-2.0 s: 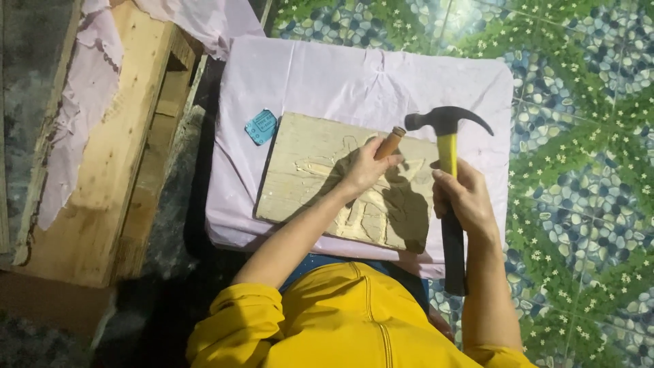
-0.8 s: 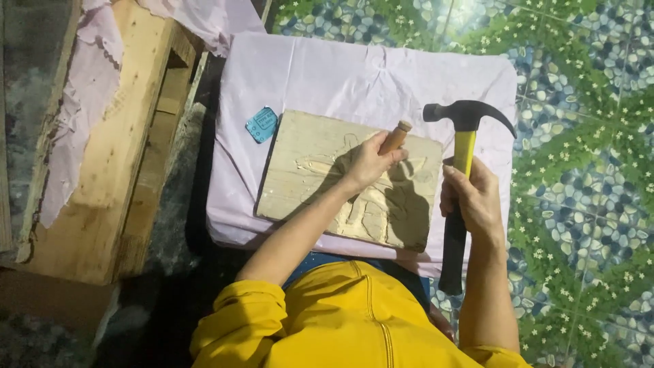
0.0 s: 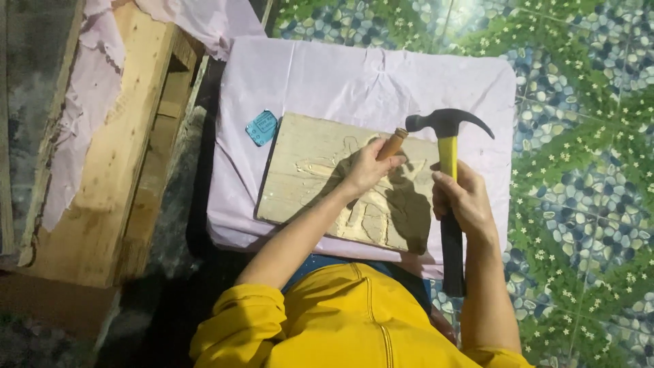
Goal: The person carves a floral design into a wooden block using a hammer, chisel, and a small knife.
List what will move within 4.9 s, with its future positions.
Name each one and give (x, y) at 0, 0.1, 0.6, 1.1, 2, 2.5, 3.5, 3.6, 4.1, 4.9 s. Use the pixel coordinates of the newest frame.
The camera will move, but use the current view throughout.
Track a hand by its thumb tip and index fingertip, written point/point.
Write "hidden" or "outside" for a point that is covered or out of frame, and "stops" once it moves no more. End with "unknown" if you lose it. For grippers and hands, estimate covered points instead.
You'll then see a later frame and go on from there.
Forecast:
claw hammer with yellow and black handle: (449, 175) (456, 172) (450, 174) (460, 173) (452, 176) (465, 171) (461, 173) (451, 176) (460, 172) (450, 174)
right hand: (438, 173)/(435, 169) (445, 171)/(443, 168) (438, 173)/(436, 169) (448, 171)/(446, 168) (440, 174)/(439, 171) (452, 172)/(450, 167) (449, 173)/(447, 168) (438, 176)/(436, 171) (448, 171)/(447, 167) (438, 173)/(436, 170)

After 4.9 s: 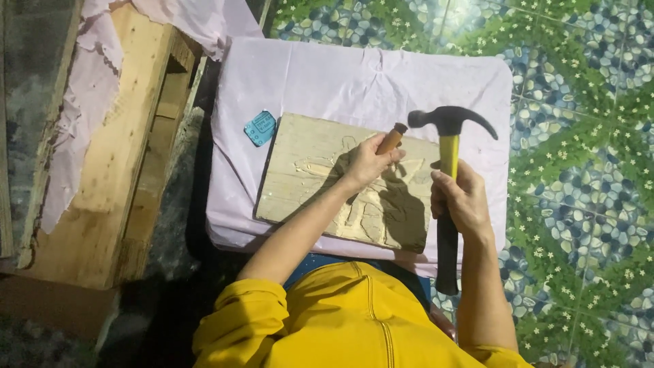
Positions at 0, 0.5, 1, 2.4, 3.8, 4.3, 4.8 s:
claw hammer with yellow and black handle: (449, 173) (443, 167) (443, 170) (443, 168) (438, 167) (444, 169) (434, 165)
left hand: (407, 154)/(400, 145) (404, 154)/(397, 148) (408, 151)/(399, 144) (400, 146)/(393, 140) (407, 151)/(397, 145) (398, 144)/(390, 139) (403, 149)/(393, 145)
right hand: (436, 173)/(434, 169) (430, 164)/(429, 164) (429, 169)/(428, 164) (431, 167)/(429, 162) (425, 165)/(424, 163) (431, 169)/(429, 165) (420, 165)/(419, 162)

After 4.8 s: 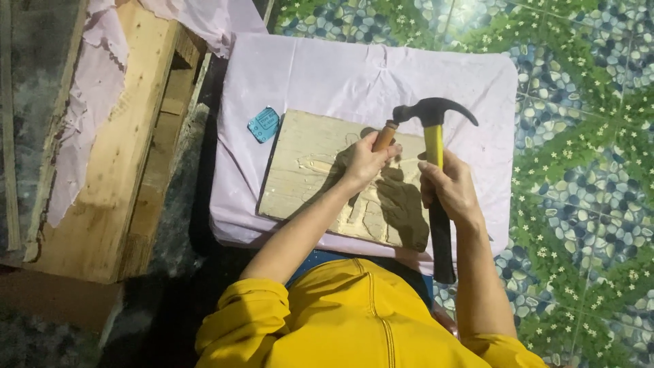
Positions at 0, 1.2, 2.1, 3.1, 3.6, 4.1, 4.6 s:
claw hammer with yellow and black handle: (435, 164) (446, 207) (448, 196) (444, 211) (479, 217) (468, 226) (479, 220)
wooden-handled chisel: (376, 152) (322, 155) (262, 194) (333, 158) (395, 187) (388, 187) (385, 187)
left hand: (405, 147)/(394, 143) (351, 157)/(343, 136) (284, 193)/(272, 185) (357, 154)/(354, 142) (421, 193)/(424, 176) (411, 192)/(415, 172) (419, 190)/(419, 168)
right hand: (422, 163)/(421, 160) (428, 202)/(431, 202) (432, 191)/(435, 188) (434, 206)/(431, 205) (470, 216)/(467, 210) (460, 225)/(456, 220) (468, 220)/(465, 215)

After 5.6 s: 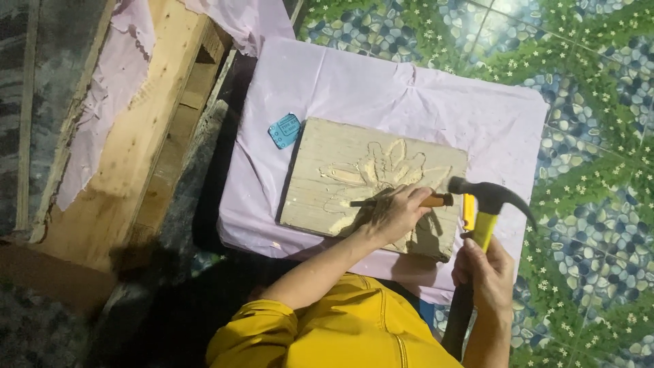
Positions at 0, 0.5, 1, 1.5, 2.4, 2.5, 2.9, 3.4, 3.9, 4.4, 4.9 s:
claw hammer with yellow and black handle: (477, 245) (484, 242) (476, 245) (476, 244) (487, 240) (475, 241) (476, 242) (469, 241) (474, 235) (464, 237) (476, 237)
wooden-handled chisel: (403, 201) (403, 200) (396, 196) (399, 195) (402, 196) (401, 196) (398, 195) (394, 195) stops
left hand: (426, 206)/(430, 192) (425, 205)/(431, 187) (420, 200)/(424, 183) (424, 199)/(429, 184) (427, 201)/(432, 186) (424, 201)/(432, 185) (421, 199)/(427, 183) (422, 202)/(424, 184) stops
right hand: (469, 244)/(465, 237) (476, 238)/(475, 241) (467, 242)/(465, 239) (468, 240)/(465, 236) (477, 235)/(476, 238) (466, 236)/(465, 233) (467, 236)/(464, 235) (463, 234)/(460, 236) (468, 230)/(466, 232) (455, 232)/(454, 236) (467, 232)/(466, 234)

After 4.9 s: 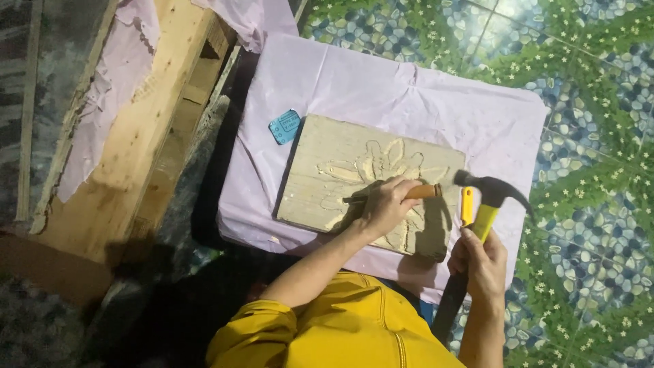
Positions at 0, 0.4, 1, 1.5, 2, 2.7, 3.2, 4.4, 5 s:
claw hammer with yellow and black handle: (476, 237) (480, 236) (467, 237) (470, 234) (463, 235) (459, 236) (468, 239) (461, 238) (486, 245)
wooden-handled chisel: (393, 195) (397, 194) (391, 192) (392, 193) (388, 192) (384, 193) (324, 180) (327, 182) (398, 191)
left hand: (419, 196)/(422, 185) (420, 198)/(424, 180) (417, 198)/(418, 180) (419, 199)/(419, 181) (415, 198)/(417, 179) (410, 199)/(413, 181) (349, 184)/(342, 175) (341, 185)/(343, 172) (418, 199)/(436, 183)
right hand: (467, 232)/(466, 234) (470, 232)/(468, 234) (460, 229)/(457, 230) (462, 228)/(458, 228) (457, 228)/(453, 229) (453, 230)/(450, 231) (459, 232)/(457, 231) (454, 231)/(452, 231) (479, 239)/(474, 239)

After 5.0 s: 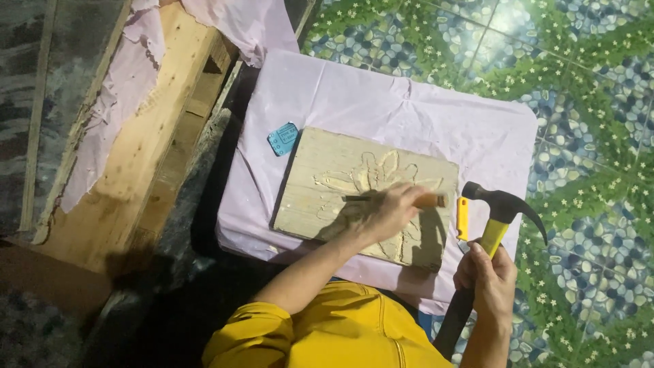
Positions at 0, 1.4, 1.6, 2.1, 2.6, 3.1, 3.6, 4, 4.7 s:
claw hammer with yellow and black handle: (484, 254) (490, 259) (491, 259) (490, 261) (494, 261) (490, 261) (486, 258) (497, 268) (478, 263)
wooden-handled chisel: (396, 199) (418, 205) (416, 208) (416, 199) (412, 195) (417, 196) (412, 193) (417, 196) (408, 191)
left hand: (416, 207)/(434, 191) (430, 214)/(451, 204) (427, 217)/(450, 208) (428, 207)/(450, 196) (428, 204)/(449, 190) (431, 205)/(453, 192) (428, 205)/(447, 191) (430, 206)/(451, 192) (421, 203)/(443, 191)
right hand: (477, 248)/(473, 248) (482, 254)/(478, 254) (484, 255)/(478, 254) (484, 256)/(478, 254) (485, 255)/(478, 252) (482, 258)/(476, 256) (476, 254)/(473, 254) (487, 264)/(482, 261) (470, 258)/(464, 257)

